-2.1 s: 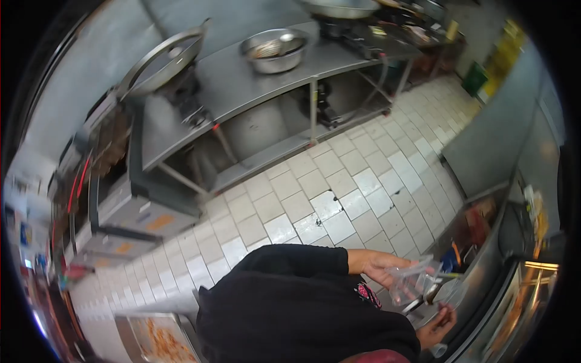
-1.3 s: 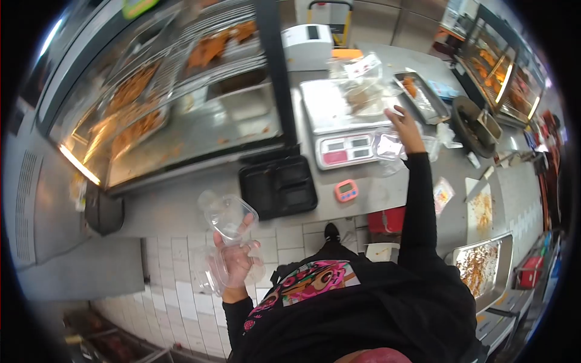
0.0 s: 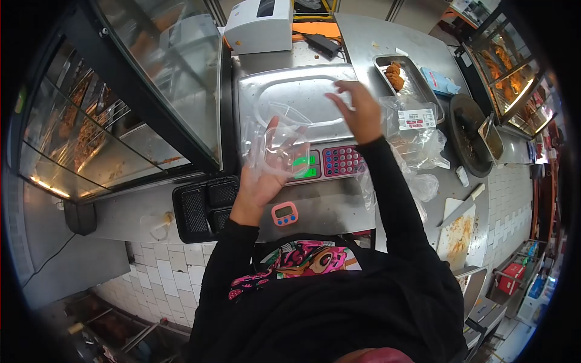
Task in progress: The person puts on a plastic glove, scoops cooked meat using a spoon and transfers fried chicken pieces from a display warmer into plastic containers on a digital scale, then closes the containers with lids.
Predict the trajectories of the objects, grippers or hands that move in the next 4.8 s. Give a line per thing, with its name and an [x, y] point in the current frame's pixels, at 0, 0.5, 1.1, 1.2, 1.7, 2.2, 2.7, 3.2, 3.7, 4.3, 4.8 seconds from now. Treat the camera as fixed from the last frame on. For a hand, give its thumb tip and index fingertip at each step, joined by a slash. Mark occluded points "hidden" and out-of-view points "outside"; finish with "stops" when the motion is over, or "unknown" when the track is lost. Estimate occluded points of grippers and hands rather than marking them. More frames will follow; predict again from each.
clear plastic container: [318, 94] [305, 98] [305, 98] [305, 98] [305, 98] [305, 98] [305, 98] [305, 98] hidden hidden hidden
clear plastic container: [287, 122] [275, 190] [359, 209] [361, 214] stops
clear plastic container: [285, 152] [269, 233] [325, 217] [333, 216] [326, 211] stops
stack of clear plastic lids: [254, 148] [236, 230] [310, 211] [315, 211] [294, 217] [278, 250] [264, 264] [168, 284] [124, 277] [121, 276] [126, 282]
left hand: [251, 134]/[276, 118] [243, 203]/[270, 191] [308, 203]/[321, 199] [310, 201]/[324, 199] [288, 208]/[292, 202] [280, 240]/[279, 224] [264, 224]/[263, 228] [170, 255]/[166, 247] [123, 253]/[124, 256] [117, 252]/[113, 253] [120, 250]/[116, 247]
right hand: [331, 95]/[339, 84] [294, 200]/[284, 155] [362, 224]/[366, 197] [353, 230]/[359, 204] [335, 226]/[335, 216] [387, 146]/[389, 136] [311, 196]/[311, 192] [167, 244]/[165, 238] [112, 244]/[106, 243] [122, 245]/[122, 243] [125, 243]/[123, 235]

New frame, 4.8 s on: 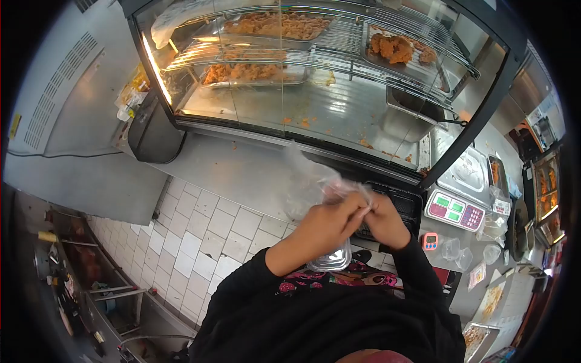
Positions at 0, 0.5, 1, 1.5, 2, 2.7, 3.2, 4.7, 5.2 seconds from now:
stack of clear plastic lids: [330, 257] [350, 251] [346, 233] [282, 191] [267, 204] [266, 201] [265, 199] [259, 207] [266, 205]
steel tray of fried chicken pieces: [252, 74] [252, 74] [252, 74] [252, 74] [252, 74] [252, 74] [252, 74] [296, 104] [298, 103]
sliding glass door: [345, 91] [345, 91] [345, 91] [320, 71] [256, 83] stops
left hand: [362, 211]/[361, 204] [391, 226]/[396, 216] [388, 212]/[401, 205] [294, 146]/[299, 143] [278, 162]/[283, 159] [275, 161]/[280, 157] [273, 159]/[277, 157] [263, 169]/[267, 167] [270, 167]/[274, 167]
right hand: [352, 206]/[343, 195] [406, 156]/[365, 149] [409, 122]/[426, 101] [353, 99]/[365, 70] [294, 38]/[294, 31] [305, 22]/[300, 16] [310, 23]/[302, 15] [320, 102]/[326, 93] [323, 95]/[329, 94]

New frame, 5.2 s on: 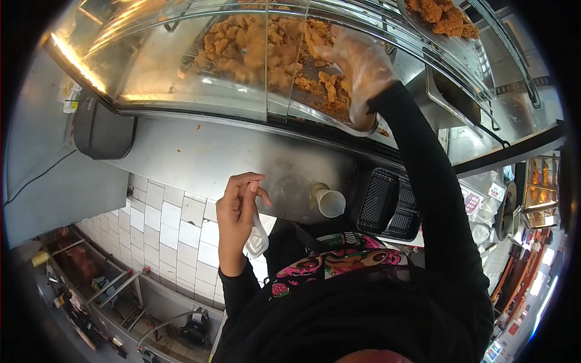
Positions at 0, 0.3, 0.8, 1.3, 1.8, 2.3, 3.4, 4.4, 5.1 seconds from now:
stack of clear plastic lids: [256, 239] [264, 234] [258, 238] [260, 237] [257, 241] [254, 241] [244, 249] [253, 248] [251, 246]
left hand: [253, 182]/[258, 177] [262, 176]/[267, 170] [254, 180]/[259, 174] [257, 179]/[263, 173] [252, 183]/[258, 176] [249, 184]/[254, 177] [232, 192]/[238, 186] [247, 190]/[251, 182] [241, 187]/[247, 180]
right hand: [322, 55]/[330, 52] [325, 86]/[334, 78] [338, 79]/[336, 66] [332, 71]/[331, 66] [307, 62]/[310, 58] [337, 58]/[337, 55] [313, 35]/[319, 28] [330, 55]/[326, 39] [320, 54]/[320, 43]

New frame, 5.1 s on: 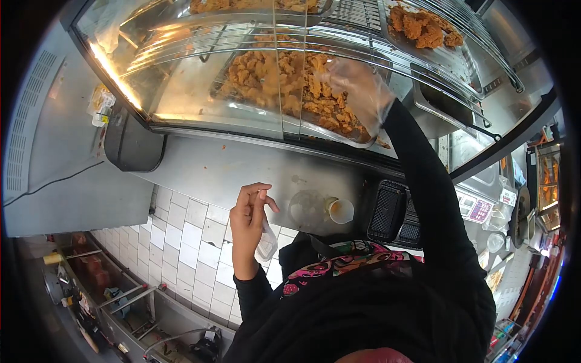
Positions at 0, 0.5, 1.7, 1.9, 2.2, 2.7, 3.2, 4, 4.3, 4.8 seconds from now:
stack of clear plastic lids: [267, 243] [267, 250] [371, 276] [398, 184] [386, 125] [386, 189] [390, 221] [394, 228] stops
deep steel pan of cooked meat: [443, 107] [443, 107] [443, 107] [443, 107] [439, 106] [440, 126] [428, 145] stops
black serving spoon: [479, 129] [479, 129] [479, 129] [479, 129] [479, 129] [479, 129] [451, 146] [440, 151] [428, 156] [441, 158]
left hand: [261, 191]/[266, 186] [263, 197]/[269, 192] [395, 225]/[393, 216] [431, 134]/[419, 125] [415, 93]/[407, 96] [413, 139]/[408, 140] [405, 167]/[403, 166] [406, 175]/[404, 173] stops
right hand: [322, 80]/[323, 71] [369, 118]/[366, 105] [515, 269]/[517, 257] [513, 257]/[512, 246] [488, 253]/[484, 244] [484, 209]/[490, 197] [469, 151]/[470, 137] [472, 157]/[468, 149] [446, 180]/[444, 165] [461, 176]/[457, 167]

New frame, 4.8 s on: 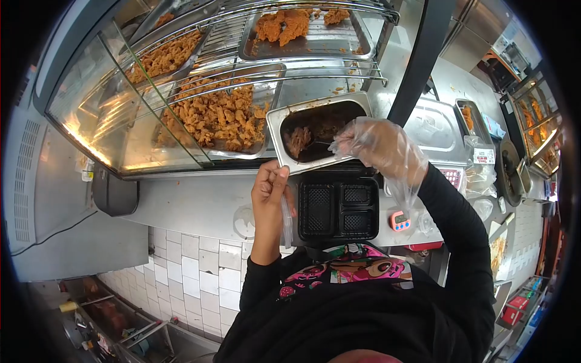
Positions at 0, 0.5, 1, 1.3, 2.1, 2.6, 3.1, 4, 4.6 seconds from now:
stack of clear plastic lids: [287, 221] [281, 215] [282, 216] [282, 216] [284, 224] [285, 223] [285, 220] [279, 209] [271, 188]
deep steel pan of cooked meat: [320, 132] [320, 123] [327, 125] [326, 126] [321, 134] [319, 135] [319, 133] [320, 118] [315, 105]
black serving spoon: [320, 142] [399, 146] [453, 125] [440, 125] [341, 136] [312, 144] [309, 147] [457, 136] [451, 138]
left hand: [283, 170]/[286, 167] [280, 159]/[281, 156] [280, 161]/[281, 159] [280, 163]/[281, 163] [282, 171]/[284, 170] [284, 172]/[287, 169] [283, 171]/[288, 169] [278, 154]/[280, 151] [267, 134]/[273, 131]
right hand: [343, 151]/[346, 144] [426, 168]/[421, 162] [461, 142]/[460, 139] [451, 141]/[450, 137] [382, 149]/[382, 138] [339, 143]/[331, 133] [342, 153]/[331, 138] [469, 161]/[466, 155] [464, 152]/[463, 152]

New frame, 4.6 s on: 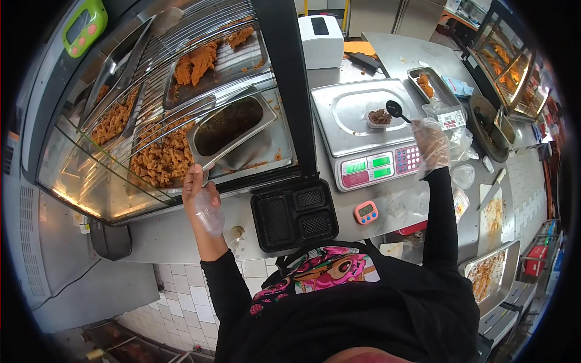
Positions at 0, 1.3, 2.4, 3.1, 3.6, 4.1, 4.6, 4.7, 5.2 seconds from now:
stack of clear plastic lids: [209, 213] [161, 301] [151, 281] [148, 276] [154, 266] [206, 280] [241, 273] [244, 270] [246, 262]
black serving spoon: [399, 113] [251, 111] [251, 111] [251, 111] [251, 111] [251, 111] [251, 111] hidden hidden
handful of fried chicken pieces: hidden hidden [139, 176] [159, 163] [356, 139] [376, 106] stops
left hand: [193, 169]/[200, 165] [155, 270]/[163, 263] [149, 253]/[155, 248] [150, 249]/[156, 244] [161, 238]/[171, 231] [206, 246]/[215, 238] [239, 235]/[244, 228] [243, 232]/[248, 225] [246, 224]/[249, 219]
right hand: [415, 124]/[415, 124] [173, 152]/[171, 151] [139, 185]/[133, 176] [158, 166]/[155, 160] [360, 125]/[360, 116] [372, 111]/[372, 102] [389, 116]/[389, 103] [389, 114]/[389, 101] [394, 110]/[392, 102]

